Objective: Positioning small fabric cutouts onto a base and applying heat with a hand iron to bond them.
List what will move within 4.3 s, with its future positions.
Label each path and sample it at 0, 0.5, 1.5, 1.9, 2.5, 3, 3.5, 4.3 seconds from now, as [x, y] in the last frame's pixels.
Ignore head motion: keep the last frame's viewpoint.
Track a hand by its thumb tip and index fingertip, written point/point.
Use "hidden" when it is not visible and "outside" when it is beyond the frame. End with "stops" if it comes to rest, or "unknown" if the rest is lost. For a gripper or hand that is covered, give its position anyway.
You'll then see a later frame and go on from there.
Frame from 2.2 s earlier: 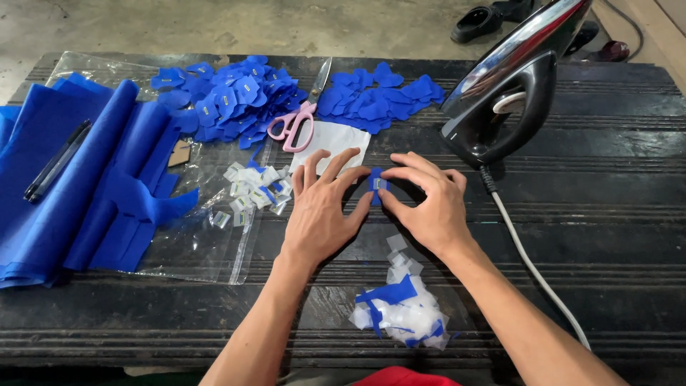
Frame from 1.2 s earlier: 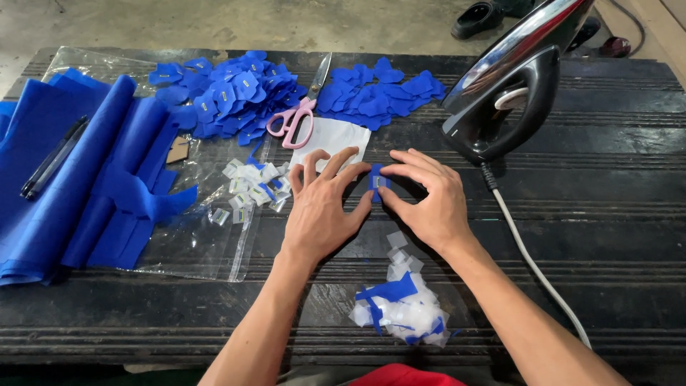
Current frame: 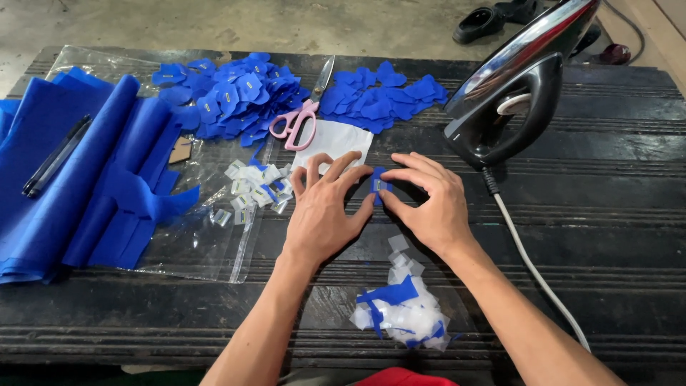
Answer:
white pressing cloth: [337, 144] [337, 144] [337, 144] [339, 152] [363, 166] [382, 178] stops
left hand: [370, 198]/[370, 173] [370, 197]/[369, 173] [365, 196]/[365, 157] [336, 186]/[340, 159] [364, 189]/[371, 184] [351, 178]/[347, 168] [355, 185]/[349, 175] [348, 181]/[349, 174]
right hand: [380, 193]/[383, 178] [379, 194]/[383, 178] [381, 194]/[385, 174] [383, 188]/[385, 168] [411, 165]/[395, 145] [428, 162]/[406, 169] [411, 186]/[410, 175] [499, 142]/[549, 145]

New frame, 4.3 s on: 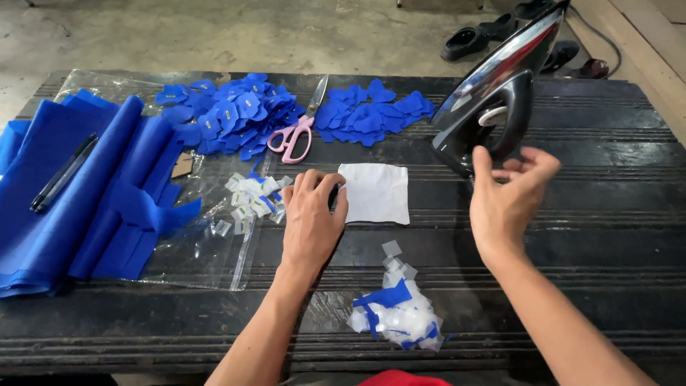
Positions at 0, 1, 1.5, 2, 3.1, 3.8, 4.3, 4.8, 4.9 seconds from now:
black and chrome iron: [491, 102] [449, 139] [452, 208] [453, 208] [451, 217] [453, 216] [454, 211] [449, 209] [450, 207]
right hand: [481, 151]/[526, 154] [456, 136]/[468, 124] [434, 180]/[466, 185] [437, 186]/[462, 185] [421, 194]/[458, 175] [425, 192]/[459, 174] [427, 192]/[461, 172] [424, 189]/[459, 172] [425, 186]/[459, 171]

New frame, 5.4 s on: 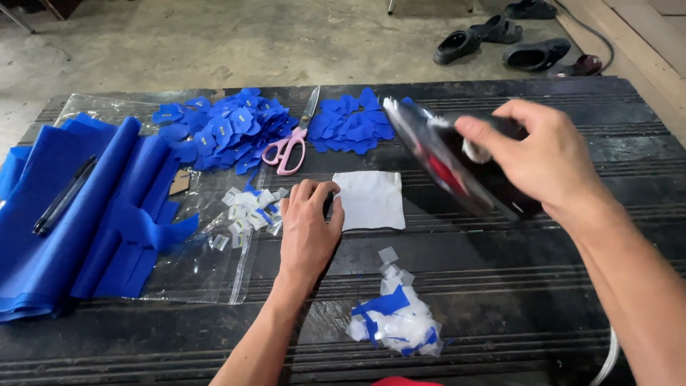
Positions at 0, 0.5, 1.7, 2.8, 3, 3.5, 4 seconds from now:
black and chrome iron: [461, 159] [465, 103] [475, 108] stops
white pressing cloth: [369, 199] [369, 199] [368, 194] [339, 173] [333, 174] stops
left hand: [337, 201]/[338, 194] [336, 202]/[336, 194] [370, 227]/[367, 207] [321, 200]/[328, 187] [312, 200]/[321, 185] [313, 207]/[312, 185] [364, 217]/[358, 197]
right hand: [461, 122]/[485, 148] [487, 91]/[488, 119] [468, 169]/[487, 171] [383, 217]/[378, 214] [382, 216]/[378, 214] [374, 215]/[376, 217] [370, 211]/[370, 198]

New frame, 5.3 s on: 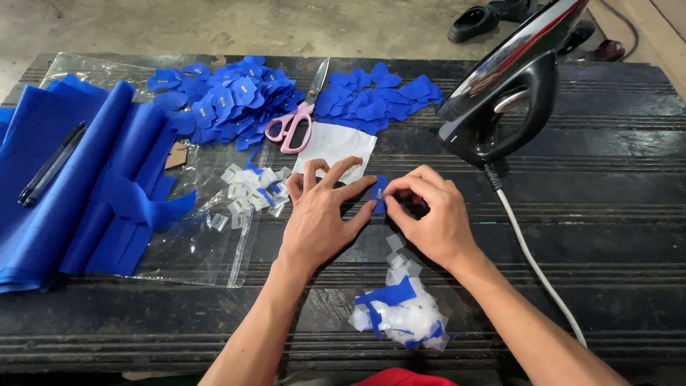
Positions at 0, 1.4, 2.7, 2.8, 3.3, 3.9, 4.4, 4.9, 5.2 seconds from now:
left hand: [370, 205]/[374, 182] [372, 207]/[375, 182] [370, 198]/[364, 199] [371, 197]/[365, 198] [237, 93]/[242, 107] [360, 176]/[363, 166] [356, 178]/[359, 171] [349, 184]/[358, 172] [345, 187]/[360, 173]
right hand: [382, 198]/[383, 194] [390, 194]/[387, 184] [386, 188]/[390, 162] [388, 187]/[390, 168] [410, 178]/[398, 167] [388, 180]/[381, 172] [361, 141]/[357, 121] [387, 161]/[377, 137] [405, 188]/[401, 200]

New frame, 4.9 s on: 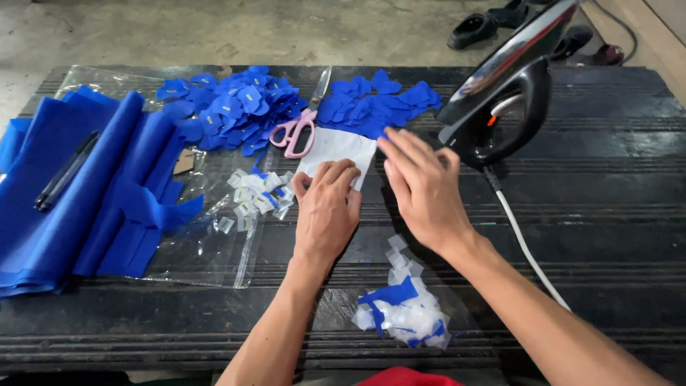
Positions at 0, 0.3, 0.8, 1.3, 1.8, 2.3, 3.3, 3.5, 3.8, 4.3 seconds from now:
small clear transfer label: hidden hidden hidden hidden hidden hidden [370, 191] [375, 186] [385, 194] hidden
left hand: [351, 187]/[359, 176] [347, 190]/[361, 177] [346, 190]/[361, 172] [343, 187]/[354, 172] [278, 184]/[261, 171] [272, 181]/[264, 177] [371, 186]/[372, 181] [371, 183]/[376, 174] [379, 195]/[388, 182] [387, 201]/[382, 188]
right hand: [387, 165]/[377, 141] [405, 191]/[402, 202] [390, 204]/[386, 189] [397, 201]/[390, 188] [394, 201]/[389, 186] [394, 201]/[389, 188] [390, 202]/[389, 184] [390, 202]/[390, 183] [389, 205]/[391, 184] [390, 207]/[391, 196]

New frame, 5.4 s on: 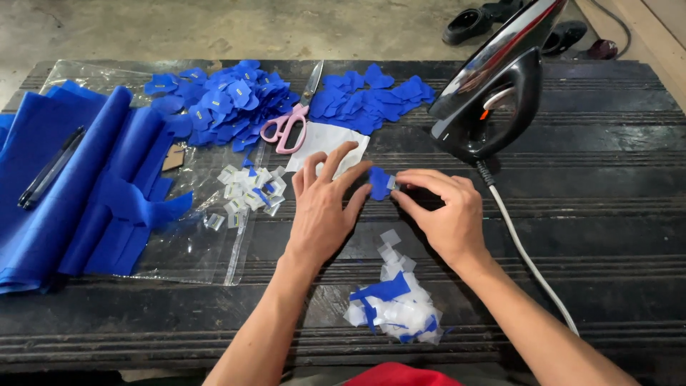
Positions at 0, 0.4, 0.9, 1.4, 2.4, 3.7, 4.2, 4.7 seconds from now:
small clear transfer label: [391, 183] [385, 182] [376, 184] stops
right hand: [394, 191]/[394, 179] [390, 188]/[384, 175] [378, 190]/[374, 181] [377, 191]/[375, 172] [377, 192]/[375, 171] stops

